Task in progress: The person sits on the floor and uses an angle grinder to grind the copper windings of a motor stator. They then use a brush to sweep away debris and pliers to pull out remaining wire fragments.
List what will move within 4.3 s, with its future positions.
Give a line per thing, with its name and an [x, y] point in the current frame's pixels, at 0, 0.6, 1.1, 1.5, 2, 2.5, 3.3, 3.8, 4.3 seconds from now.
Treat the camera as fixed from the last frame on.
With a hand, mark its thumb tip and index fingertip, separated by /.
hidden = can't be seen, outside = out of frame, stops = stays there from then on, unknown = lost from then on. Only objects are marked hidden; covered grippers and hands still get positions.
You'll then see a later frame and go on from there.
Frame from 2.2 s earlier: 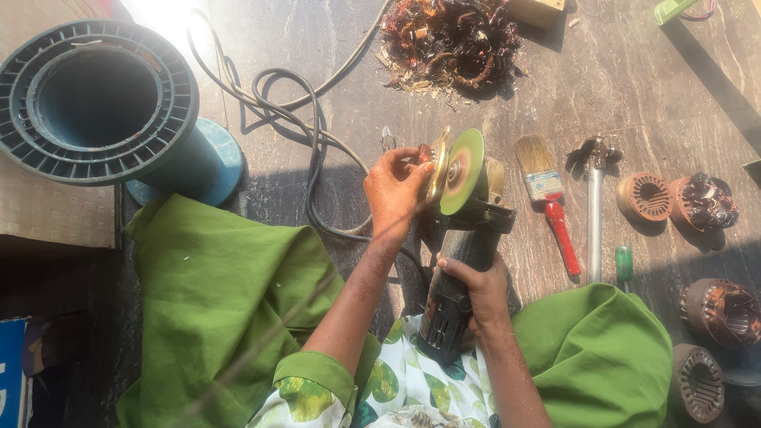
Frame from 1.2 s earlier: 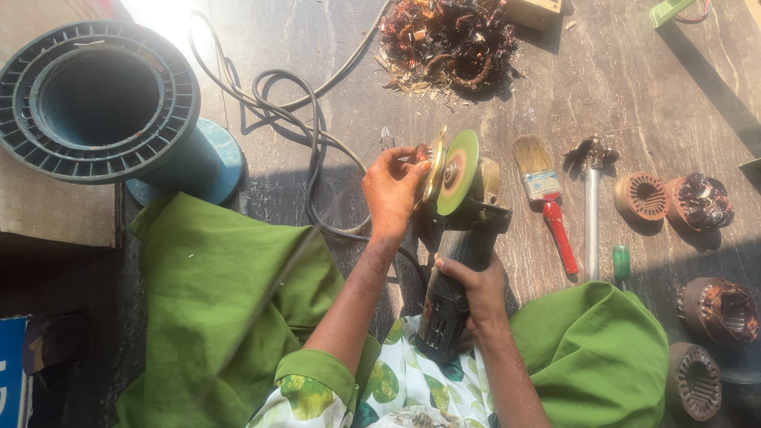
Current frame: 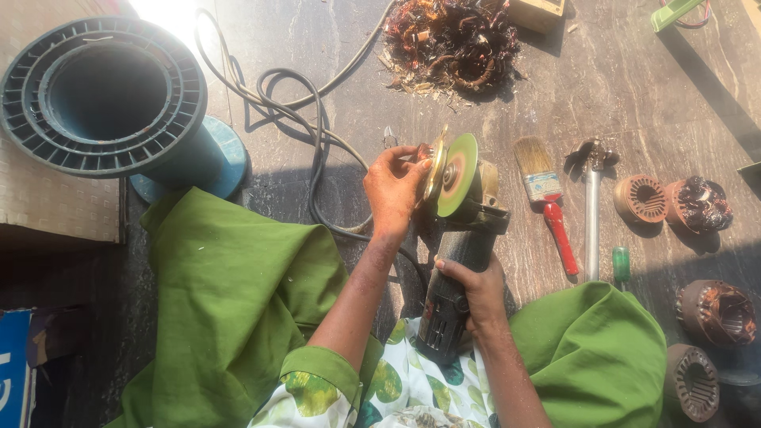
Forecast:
black angle grinder with green disc: [465, 246] [465, 247] [489, 254] [488, 254] [491, 254] [484, 251] stops
copper-wound stator with brass-coloured flange: [434, 171] [435, 172] [435, 173] [434, 177] [428, 193] stops
left hand: [428, 163]/[414, 152] [428, 165]/[415, 152] [428, 166]/[415, 157] [430, 165]/[421, 175] [423, 158]/[418, 178] [419, 172]/[424, 184] [414, 176]/[421, 184] [422, 173]/[426, 187] [425, 173]/[429, 184]
right hand: [442, 264]/[457, 248] [442, 265]/[456, 249] [464, 276]/[468, 254] [463, 276]/[468, 254] [466, 279]/[466, 256] [459, 277]/[462, 254] [456, 275]/[464, 253] stops

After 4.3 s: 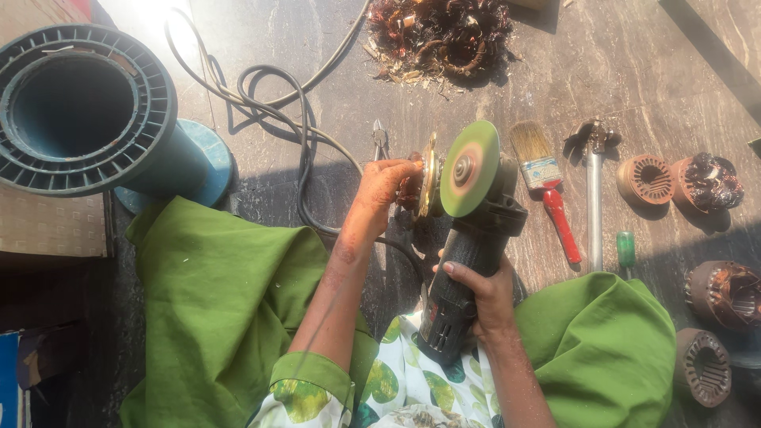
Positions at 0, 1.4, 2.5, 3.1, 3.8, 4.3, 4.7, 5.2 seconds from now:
left hand: [416, 166]/[421, 176] [415, 161]/[415, 162] stops

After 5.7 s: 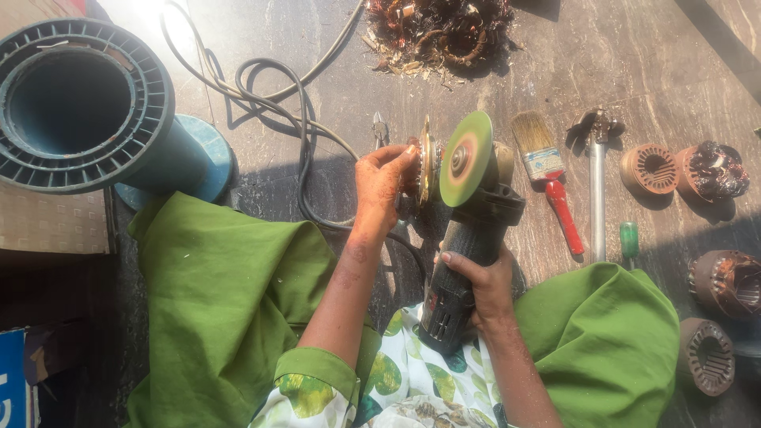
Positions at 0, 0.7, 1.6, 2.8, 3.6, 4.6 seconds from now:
black angle grinder with green disc: [473, 232] [464, 232] [461, 232] [468, 233] [537, 233] [552, 237]
left hand: [410, 151]/[412, 148] [402, 150]/[406, 149] [396, 151]/[397, 146] [388, 154]/[388, 149] [448, 216]/[448, 198] [449, 317]/[477, 263]
right hand: [447, 257]/[459, 235] [442, 254]/[457, 232] [438, 255]/[447, 233] [446, 257]/[455, 237] [528, 247]/[495, 229] [548, 239]/[506, 221]

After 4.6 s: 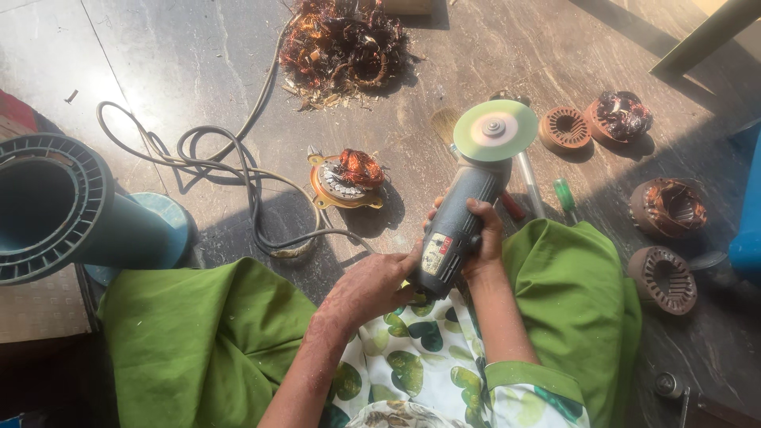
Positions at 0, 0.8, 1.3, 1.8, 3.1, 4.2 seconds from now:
black angle grinder with green disc: [472, 200] [457, 171] [336, 116] [215, 108] [237, 133] [237, 133]
left hand: [411, 297]/[423, 242] [437, 267]/[425, 233] [345, 212]/[330, 189] [243, 159]/[235, 159] [509, 252]/[518, 209] [333, 268]/[330, 259]
right hand: [473, 203]/[441, 200] [457, 186]/[428, 183] [384, 219]/[386, 202] [391, 225]/[393, 207] [414, 148]/[412, 127] [499, 269]/[498, 260]

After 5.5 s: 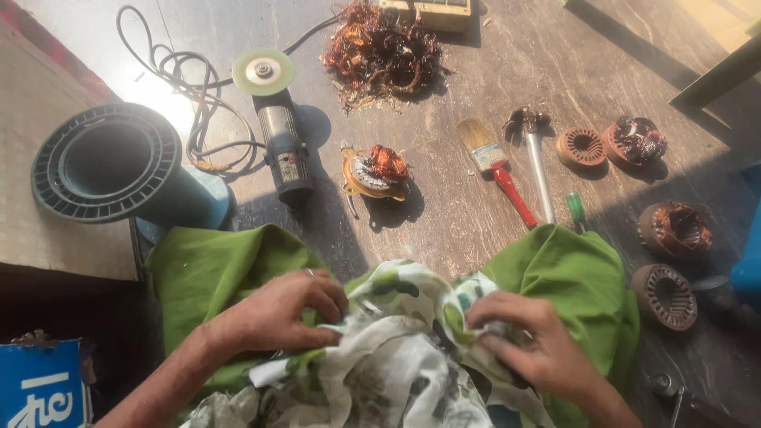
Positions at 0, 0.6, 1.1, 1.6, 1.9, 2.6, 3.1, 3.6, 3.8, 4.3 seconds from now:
copper-wound stator with brass-coloured flange: [376, 171] [376, 171] [376, 171] [376, 171] [376, 171] [376, 171] [369, 156] [307, 172] [304, 168] [338, 173]
paintbrush with red handle: [496, 168] [496, 168] [491, 147] [472, 136] [448, 229] [503, 183] [445, 240] [424, 186] [413, 176] [430, 149]
metal pliers with dark handles: [346, 152] [346, 152] [346, 152] [346, 152] [346, 152] hidden hidden [323, 122] [315, 106] [315, 106]
left hand: [334, 353]/[337, 336] [407, 411]/[413, 382] [438, 369]/[440, 311] [445, 384]/[417, 327] [438, 381]/[424, 347] [394, 208]/[402, 132] [378, 165]/[371, 130] [306, 185]/[287, 147] [302, 184]/[284, 146] [339, 179]/[325, 147]
right hand: [472, 343]/[463, 328] [482, 345]/[465, 315] [511, 170]/[517, 149] [512, 136]/[497, 136] [494, 207]/[472, 203] [544, 190]/[538, 175] [489, 241]/[470, 222] [462, 198]/[456, 182] [438, 195]/[435, 179] [457, 166]/[456, 154]

